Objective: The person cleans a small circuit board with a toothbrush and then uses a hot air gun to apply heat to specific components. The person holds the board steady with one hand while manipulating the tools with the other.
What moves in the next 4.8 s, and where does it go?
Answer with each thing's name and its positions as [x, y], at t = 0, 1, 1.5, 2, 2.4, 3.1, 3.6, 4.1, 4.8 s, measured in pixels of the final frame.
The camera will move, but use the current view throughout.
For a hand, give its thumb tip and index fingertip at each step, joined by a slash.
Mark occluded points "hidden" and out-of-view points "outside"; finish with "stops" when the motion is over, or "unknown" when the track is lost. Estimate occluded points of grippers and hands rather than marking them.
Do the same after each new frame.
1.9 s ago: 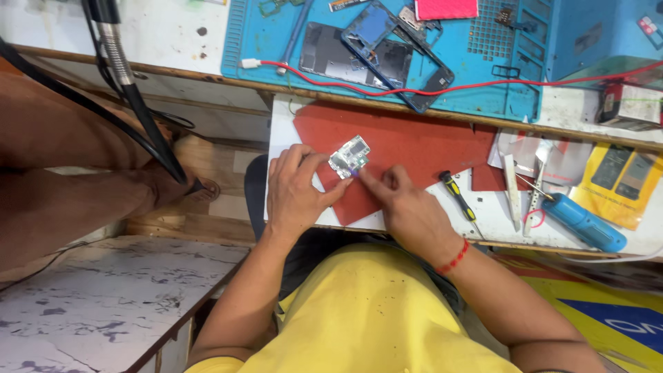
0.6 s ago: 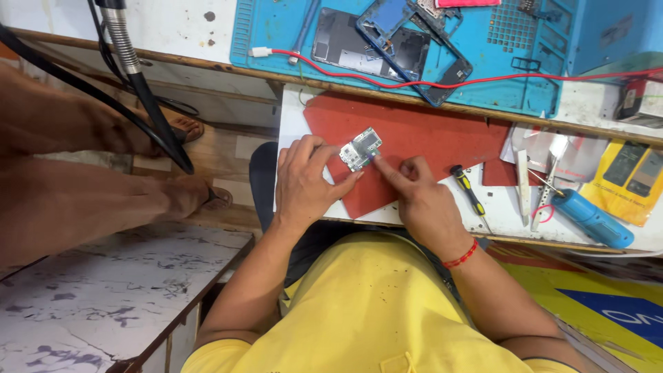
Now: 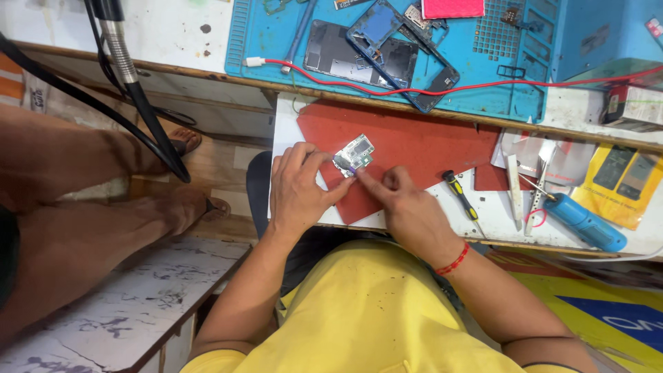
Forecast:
purple toothbrush: [355, 172] [375, 150] [379, 153] [373, 162] [367, 163] [356, 174] [360, 174] [376, 192] [379, 157]
right hand: [392, 197]/[363, 166] [402, 188]/[377, 155] [403, 189]/[381, 155] [402, 197]/[375, 163] [398, 198]/[370, 167] [395, 199]/[366, 168] [396, 205]/[367, 173] [412, 216]/[378, 180] [403, 194]/[380, 162]

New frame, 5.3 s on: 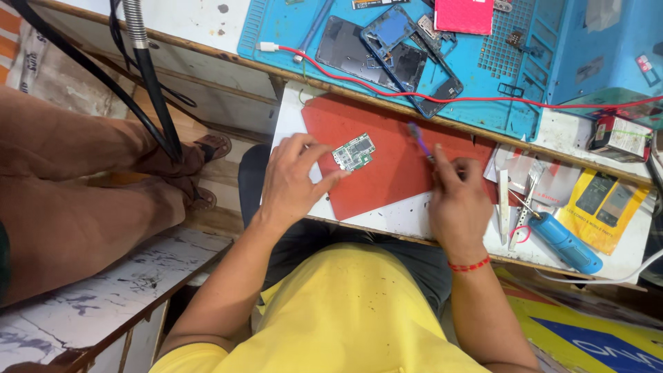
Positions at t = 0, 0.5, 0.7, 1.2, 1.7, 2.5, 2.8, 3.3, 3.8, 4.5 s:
purple toothbrush: [430, 159] [427, 179] [417, 185] [456, 168] stops
black hot air gun with hose: [132, 6] outside outside [289, 212] [298, 231] [262, 168] [263, 170] [271, 172] stops
left hand: [343, 177]/[330, 151] outside outside [299, 216]/[255, 192] [342, 245]/[341, 199] [306, 152]/[316, 148] [304, 148]/[313, 142] [316, 149]/[319, 143] [321, 151]/[319, 138] [322, 155]/[323, 146]
right hand: [437, 176]/[435, 149] [422, 181]/[434, 158] [408, 196]/[414, 171] [365, 220]/[381, 176] [337, 231]/[342, 202] [376, 161]/[359, 132] [371, 158]/[362, 133] stops

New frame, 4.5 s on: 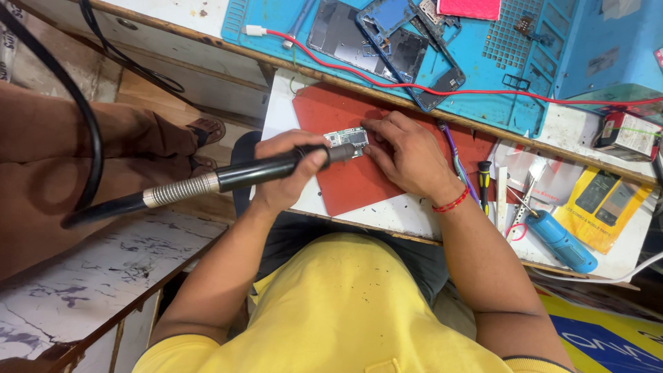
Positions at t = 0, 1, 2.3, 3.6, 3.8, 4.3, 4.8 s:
black hot air gun with hose: [269, 169] [264, 166] [259, 157] [266, 165] stops

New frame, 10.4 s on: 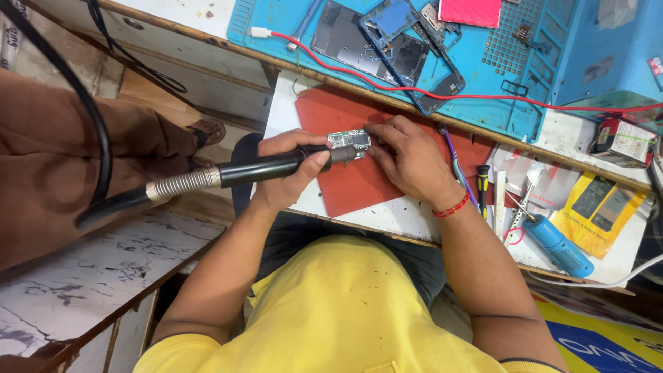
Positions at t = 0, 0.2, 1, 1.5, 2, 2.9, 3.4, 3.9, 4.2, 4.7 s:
black hot air gun with hose: [270, 167] [269, 167] [268, 164] [262, 158] [262, 157] [265, 166] [268, 166] [264, 162] [259, 159] [267, 164]

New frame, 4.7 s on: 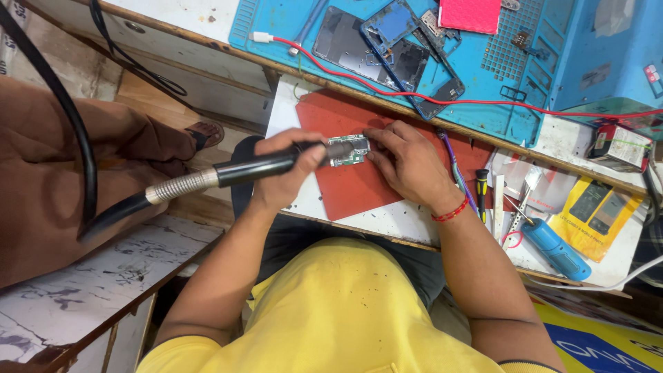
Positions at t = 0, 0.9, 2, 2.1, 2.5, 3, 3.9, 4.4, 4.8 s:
left hand: [321, 151]/[321, 141] [308, 141]/[311, 135] [320, 150]/[320, 143] [317, 145]/[319, 140] [318, 150]/[318, 141] [321, 152]/[321, 142] [310, 142]/[313, 136] [314, 144]/[316, 136] [316, 146]/[317, 137]

